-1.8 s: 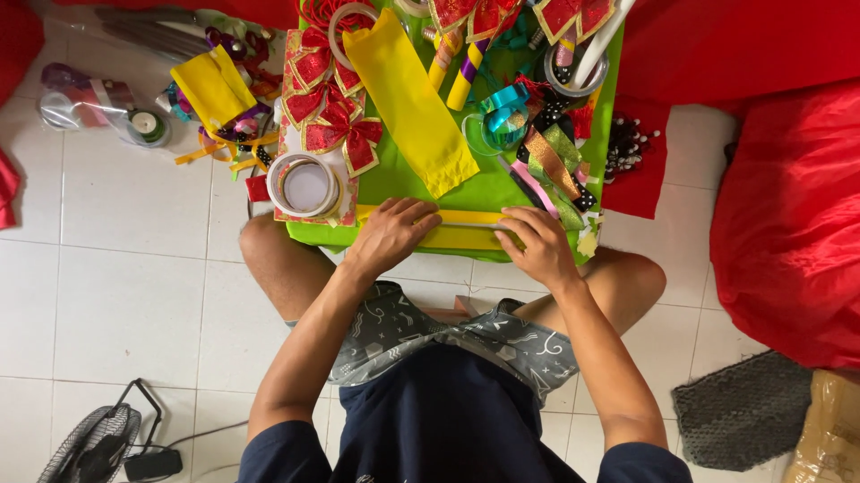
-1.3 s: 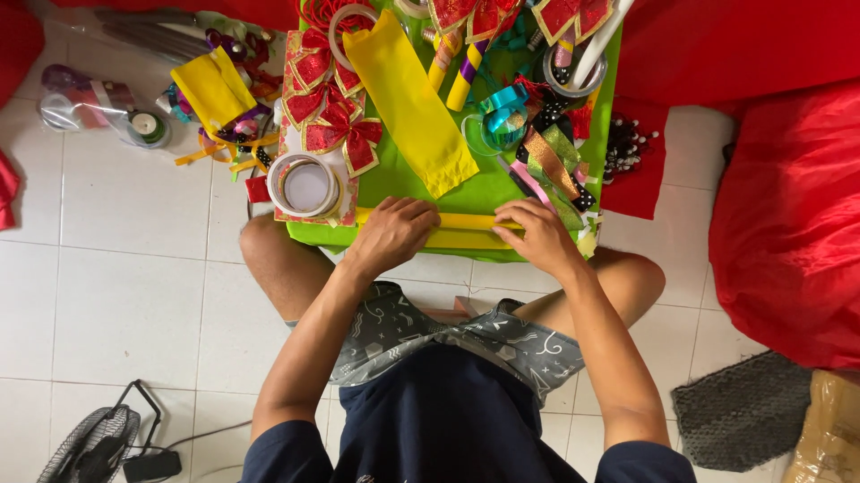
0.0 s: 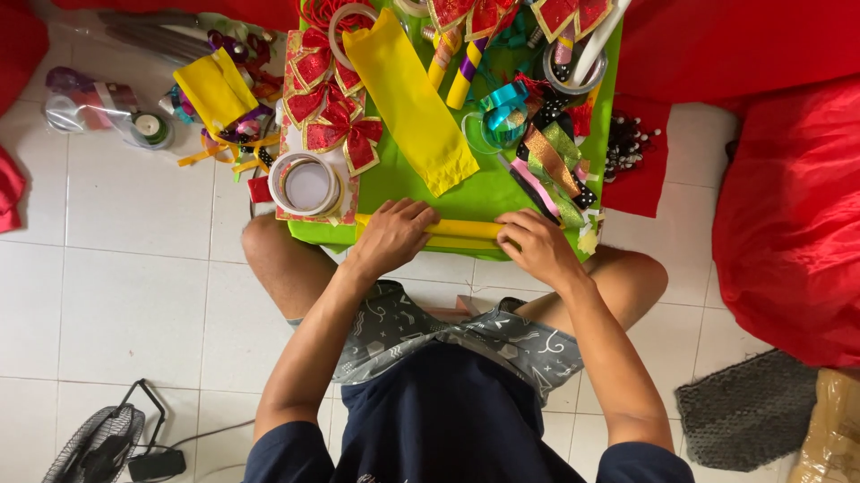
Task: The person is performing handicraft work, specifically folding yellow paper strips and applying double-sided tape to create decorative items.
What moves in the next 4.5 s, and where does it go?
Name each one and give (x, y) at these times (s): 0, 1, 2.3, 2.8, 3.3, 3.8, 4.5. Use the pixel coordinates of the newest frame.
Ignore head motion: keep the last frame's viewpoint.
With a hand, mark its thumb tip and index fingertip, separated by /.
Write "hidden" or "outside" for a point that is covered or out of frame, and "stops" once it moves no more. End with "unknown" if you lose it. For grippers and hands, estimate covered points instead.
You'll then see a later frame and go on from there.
yellow wrapping strip: (449, 232) (446, 215) (448, 219) (450, 220) (450, 205) stops
left hand: (429, 236)/(433, 223) (434, 216)/(430, 207) (430, 222)/(437, 213) (440, 221)/(440, 213) (419, 215)/(425, 213) (401, 225)/(413, 224) (324, 214)/(320, 204)
right hand: (502, 242)/(503, 241) (508, 225)/(500, 225) (517, 229)/(500, 214) (517, 228)/(501, 217) (529, 219)/(526, 209) (569, 228)/(572, 220) (532, 237)/(528, 233)

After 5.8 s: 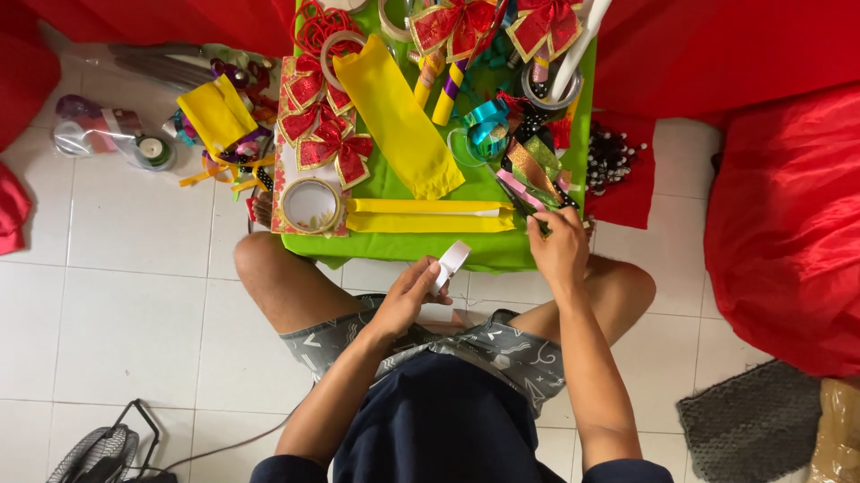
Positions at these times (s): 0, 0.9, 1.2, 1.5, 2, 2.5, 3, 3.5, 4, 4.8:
white double-sided tape roll: (450, 266) (427, 241) (409, 229) (404, 227) (414, 251) (417, 255) (416, 252) (420, 252) (410, 247) (410, 243)
black craft knife: (524, 208) (533, 238) (505, 265) (478, 290) (464, 304) (458, 307) (456, 303) (452, 302) (449, 298) (449, 293)
left hand: (434, 263)/(450, 278) (412, 251)/(428, 267) (400, 244)/(413, 254) (400, 256)/(413, 258) (412, 297)/(423, 292) (417, 302)/(428, 298) (415, 296)/(428, 293) (419, 296)/(431, 294) (409, 294)/(421, 287) (412, 288)/(422, 283)
right hand: (532, 221)/(538, 220) (554, 265)/(529, 250) (520, 295)/(514, 278) (495, 307)/(494, 289) (489, 312)/(486, 296) (477, 314)/(475, 298) (476, 310)/(473, 297) (469, 308)/(469, 296) (467, 305)/(470, 294) (469, 300)/(471, 290)

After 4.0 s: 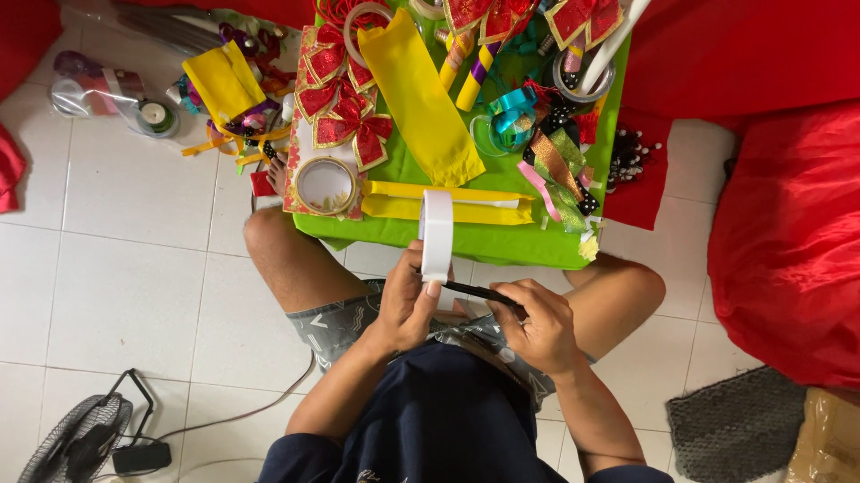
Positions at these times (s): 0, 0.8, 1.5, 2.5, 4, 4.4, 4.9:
white double-sided tape roll: (435, 235) (435, 231) (430, 226) (395, 217) (322, 197) stops
black craft knife: (477, 291) (476, 286) (474, 282) (549, 261) (559, 217) (562, 224) (562, 224)
small piece of white tape: hidden hidden hidden (402, 260) (369, 241) (456, 272) (462, 281)
left hand: (431, 283)/(442, 277) (434, 278)/(443, 272) (432, 274)/(442, 266) (403, 265)/(412, 243) (372, 242)/(368, 223) (454, 276)/(447, 249) (462, 287)/(452, 253)
right hand: (487, 298)/(491, 287) (489, 293)/(492, 283) (488, 286)/(489, 276) (547, 276)/(550, 267) (562, 238)/(568, 228) (476, 282)/(473, 270) (476, 286)/(470, 282)

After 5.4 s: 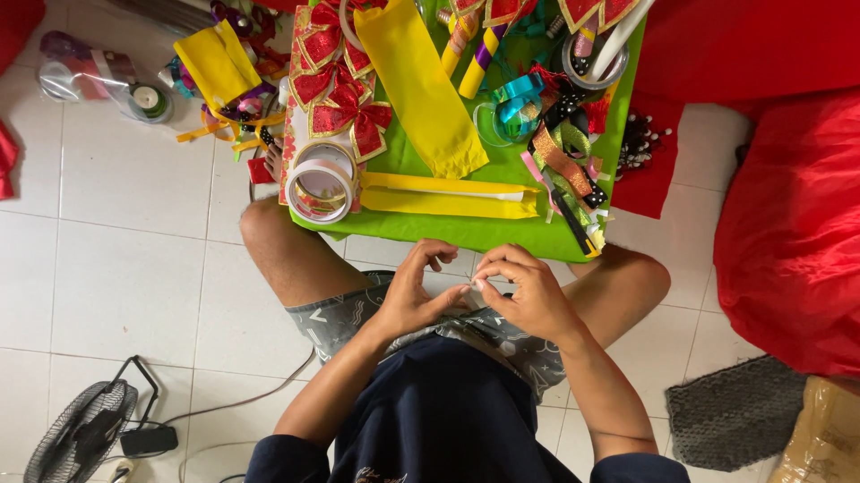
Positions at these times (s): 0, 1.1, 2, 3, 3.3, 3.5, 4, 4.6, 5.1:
small piece of white tape: (473, 284) (450, 220) (451, 224) (449, 230) (454, 229) (464, 216) (451, 214) stops
left hand: (468, 289)/(454, 249) (449, 227)/(441, 211) (447, 224)/(445, 220) (446, 232)/(446, 224) (447, 238)/(445, 216) (446, 239)/(438, 219) (441, 245)/(435, 223) (443, 243)/(436, 211) (444, 249)/(439, 214)
right hand: (479, 283)/(477, 281) (467, 220)/(466, 214) (460, 227)/(469, 220) (460, 234)/(456, 225) (464, 232)/(460, 224) (470, 222)/(469, 213) (457, 218)/(456, 211) stops

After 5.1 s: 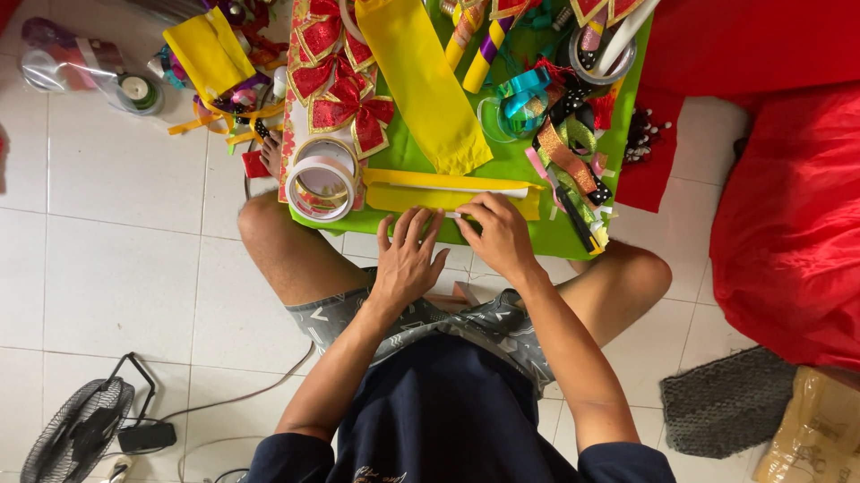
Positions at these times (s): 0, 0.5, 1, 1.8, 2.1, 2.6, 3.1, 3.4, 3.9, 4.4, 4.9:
left hand: (447, 247)/(442, 212) (448, 248)/(448, 214) (449, 249)/(449, 215) (461, 250)/(450, 216) (469, 254)/(453, 214) (471, 258)/(463, 216) (438, 239)/(437, 227) (449, 210)/(434, 200) (442, 214)/(431, 205) (440, 220)/(428, 214) (443, 219)/(433, 214)
right hand: (461, 219)/(459, 213) (461, 218)/(459, 212) (460, 218)/(458, 212) (480, 222)/(470, 205) (483, 221)/(470, 207) (479, 221)/(469, 210) (455, 212)/(455, 212) (460, 211)/(461, 212) (458, 216)/(456, 213) stops

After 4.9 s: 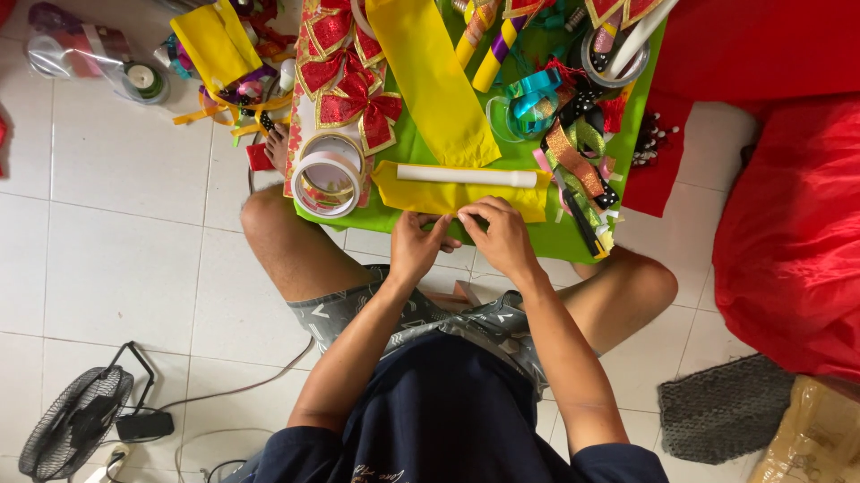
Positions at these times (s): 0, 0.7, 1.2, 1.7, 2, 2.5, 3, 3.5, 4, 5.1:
right hand: (462, 215)/(461, 211) (460, 217)/(461, 213) (463, 217)/(460, 212) (460, 230)/(453, 213) (462, 233)/(451, 214) (466, 220)/(462, 213) (459, 215)/(460, 211) stops

